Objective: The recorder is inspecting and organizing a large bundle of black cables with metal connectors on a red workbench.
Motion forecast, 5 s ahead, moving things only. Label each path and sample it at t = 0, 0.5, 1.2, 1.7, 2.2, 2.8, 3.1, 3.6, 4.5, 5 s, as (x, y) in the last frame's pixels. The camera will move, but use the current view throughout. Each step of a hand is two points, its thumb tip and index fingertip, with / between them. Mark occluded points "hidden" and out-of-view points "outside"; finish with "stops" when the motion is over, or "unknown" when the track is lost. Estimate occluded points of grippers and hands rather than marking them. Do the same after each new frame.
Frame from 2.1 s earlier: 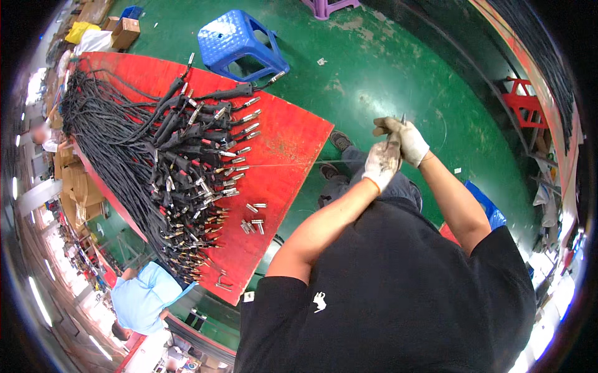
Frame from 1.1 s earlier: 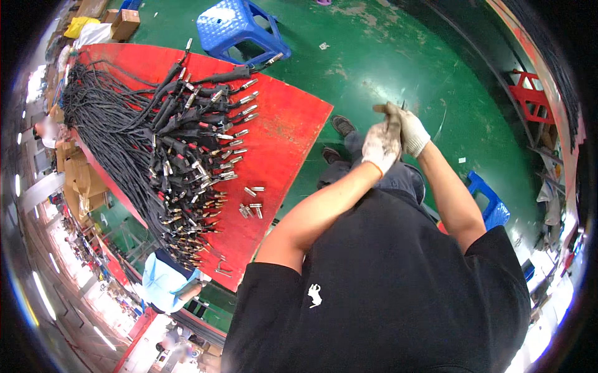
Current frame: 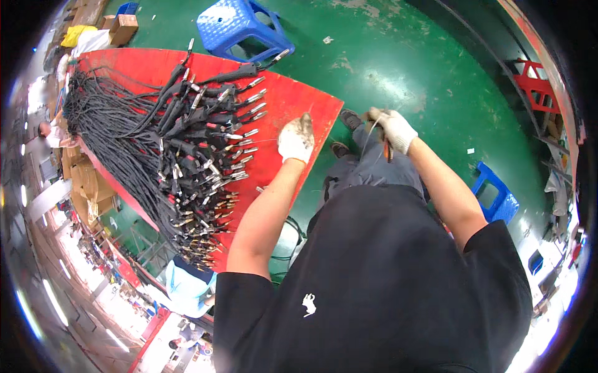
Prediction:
orange-handled needle-nose pliers: (387, 143) (402, 132) (421, 117) (416, 149) (386, 116) (364, 76) (326, 76) (299, 99) (281, 99) (292, 97)
silver torch nozzle: hidden hidden hidden hidden hidden (256, 120) (257, 119) (259, 118) (254, 95) (275, 99)
thin metal wire: (369, 133) (348, 131) (444, 78) hidden hidden hidden hidden hidden hidden hidden
left hand: (307, 116)/(304, 130) (373, 128)/(374, 129) (365, 145)/(362, 136) (293, 162)/(292, 157) (246, 98)/(240, 94) (245, 107)/(240, 104) (242, 110)/(238, 105) (242, 106)/(237, 101) (249, 96)/(253, 100) (272, 105)/(269, 100)
right hand: (375, 111)/(369, 124) (362, 97)/(346, 110) (412, 92)/(413, 101) (404, 137)/(414, 134) (382, 123)/(381, 120) (361, 81)/(360, 81) (324, 85)/(326, 85) (299, 108)/(300, 107) (286, 109)/(290, 105) (299, 102)/(298, 95)

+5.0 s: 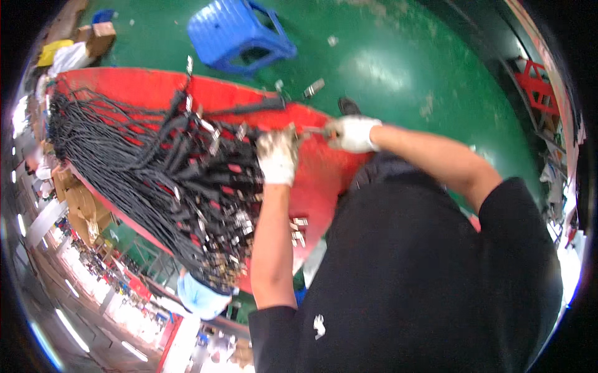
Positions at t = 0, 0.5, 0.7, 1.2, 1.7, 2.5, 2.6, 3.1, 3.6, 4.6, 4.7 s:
orange-handled needle-nose pliers: (324, 131) (335, 138) (334, 138) (338, 127) (335, 119) (420, 118) (422, 127) (345, 180) (338, 150) (312, 176) (311, 175)
silver torch nozzle: (305, 132) (302, 135) (300, 136) (300, 134) (301, 132) (381, 111) (394, 120) (334, 184) (290, 200) stops
left hand: (301, 139)/(297, 131) (300, 140)/(295, 130) (299, 140)/(294, 129) (262, 142)/(259, 144) (254, 122)/(266, 124) (271, 128)/(274, 134) (263, 120)/(264, 141) (267, 120)/(273, 132) (253, 123)/(267, 134) (239, 130)/(258, 140) (238, 131)/(259, 140)
right hand: (334, 139)/(330, 128) (351, 147)/(341, 141) (347, 151)/(342, 145) (344, 139)/(342, 136) (344, 132)/(344, 130) (431, 133)/(431, 133) (432, 135)/(430, 135) (366, 183)/(359, 176) (328, 156)/(333, 159) (308, 182)/(299, 186) (307, 182)/(298, 187)

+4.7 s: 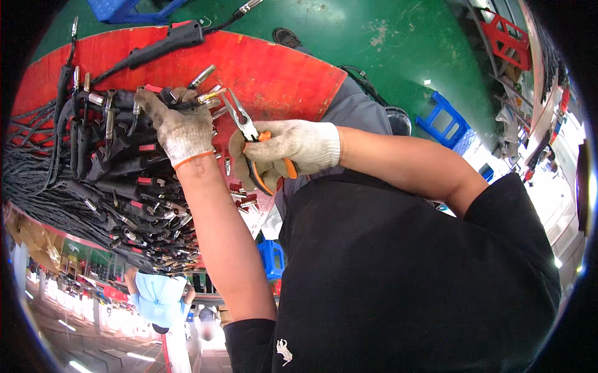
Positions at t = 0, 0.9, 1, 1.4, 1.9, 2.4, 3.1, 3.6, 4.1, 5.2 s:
orange-handled needle-nose pliers: (252, 136) (258, 127) (263, 118) (272, 94) (282, 54) (242, 71) (223, 63) (266, 70) (277, 83) (281, 79)
left hand: (137, 94)/(168, 98) (137, 94)/(164, 99) (138, 94)/(165, 99) (139, 96)/(164, 97) (143, 94)/(161, 94) (149, 85)/(171, 90) (154, 80)/(180, 84) (156, 74)/(182, 79) stops
right hand: (248, 150)/(235, 157) (253, 141)/(262, 156) (262, 136)/(276, 146) (275, 120)/(288, 120) (274, 73)/(286, 72) (234, 96)/(247, 100) (242, 83)/(246, 72) (230, 72)/(250, 86) (234, 68)/(246, 87) (231, 74)/(247, 84)

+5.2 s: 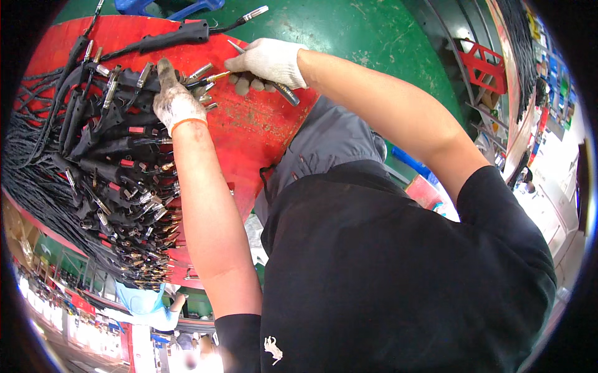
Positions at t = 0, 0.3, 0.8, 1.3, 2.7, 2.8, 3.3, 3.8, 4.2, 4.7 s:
orange-handled needle-nose pliers: (271, 79) (256, 66) (269, 81) (271, 85) (267, 84) (240, 65) (264, 79) (315, 80) (251, 58) (315, 80)
thin metal wire: hidden hidden hidden hidden hidden hidden hidden (238, 68) (229, 73) (264, 78)
right hand: (229, 68)/(240, 82) (229, 68)/(241, 72) (230, 71)/(242, 78) (228, 69)/(240, 84) (223, 70)/(236, 87) (225, 74)/(240, 80) (228, 74)/(237, 82) (285, 63)/(286, 74) (241, 68)/(246, 62) (309, 87)/(315, 81)

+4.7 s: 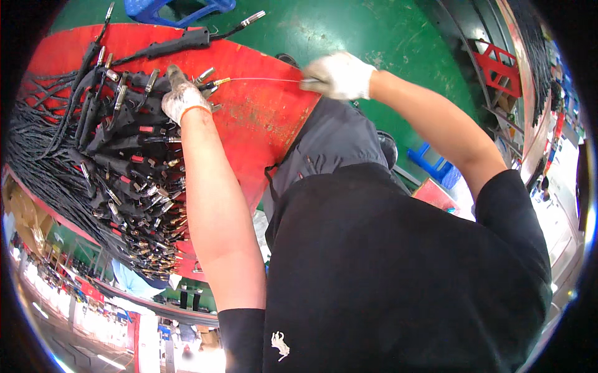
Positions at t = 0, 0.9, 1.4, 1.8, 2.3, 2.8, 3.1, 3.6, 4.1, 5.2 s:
orange-handled needle-nose pliers: (316, 80) (458, 144) (460, 76) (420, 71) (449, 86) (410, 83) (396, 77) (489, 125) (465, 97) (458, 83)
black welding torch with cable: (161, 85) (176, 72) stops
thin metal wire: (266, 79) (396, 112) (320, 85) (331, 72) (319, 89) (337, 76) (321, 63) (412, 91) (350, 78) (362, 85)
left hand: (174, 63)/(192, 77) (290, 66)/(274, 55) (368, 82)/(362, 84) (422, 83)/(414, 88) (372, 78)/(362, 84) (444, 101)/(433, 108) (433, 122)/(427, 118) (327, 73)/(311, 64) (443, 96)/(438, 104) (440, 94)/(431, 104)
right hand: (309, 88)/(317, 81) (454, 145)/(457, 143) (449, 64)/(453, 72) (415, 76)/(418, 78) (434, 76)/(441, 87) (378, 81)/(384, 86) (379, 72)/(386, 81) (482, 121)/(487, 124) (458, 77)/(454, 79) (451, 75)/(447, 80)

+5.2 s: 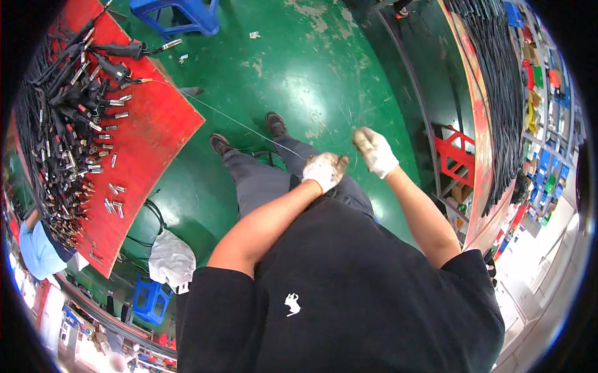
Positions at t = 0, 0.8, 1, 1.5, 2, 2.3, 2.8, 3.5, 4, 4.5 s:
orange-handled needle-nose pliers: (367, 145) (385, 164) (370, 153) (389, 160) (381, 161) (342, 126) (267, 86) (226, 156) (188, 119) (167, 99)
thin metal wire: (257, 132) (389, 129) (390, 123) (365, 167) (407, 127) (330, 61) hidden hidden hidden hidden
left hand: (345, 156)/(336, 167) (242, 112)/(231, 122) (336, 171)/(332, 174) (338, 164)/(330, 159) (276, 146)/(270, 138) (236, 176)/(230, 174) (237, 214)/(235, 216) (208, 197)/(204, 197) (175, 185)/(176, 182) (152, 173)/(156, 171)
right hand: (357, 135)/(357, 142) (373, 155)/(376, 160) (360, 145)/(359, 149) (387, 156)/(391, 155) (366, 139)/(370, 139) (322, 118)/(329, 115) (262, 85)/(250, 75) (235, 168)/(218, 153) (190, 132)/(192, 125) (168, 110)/(172, 108)

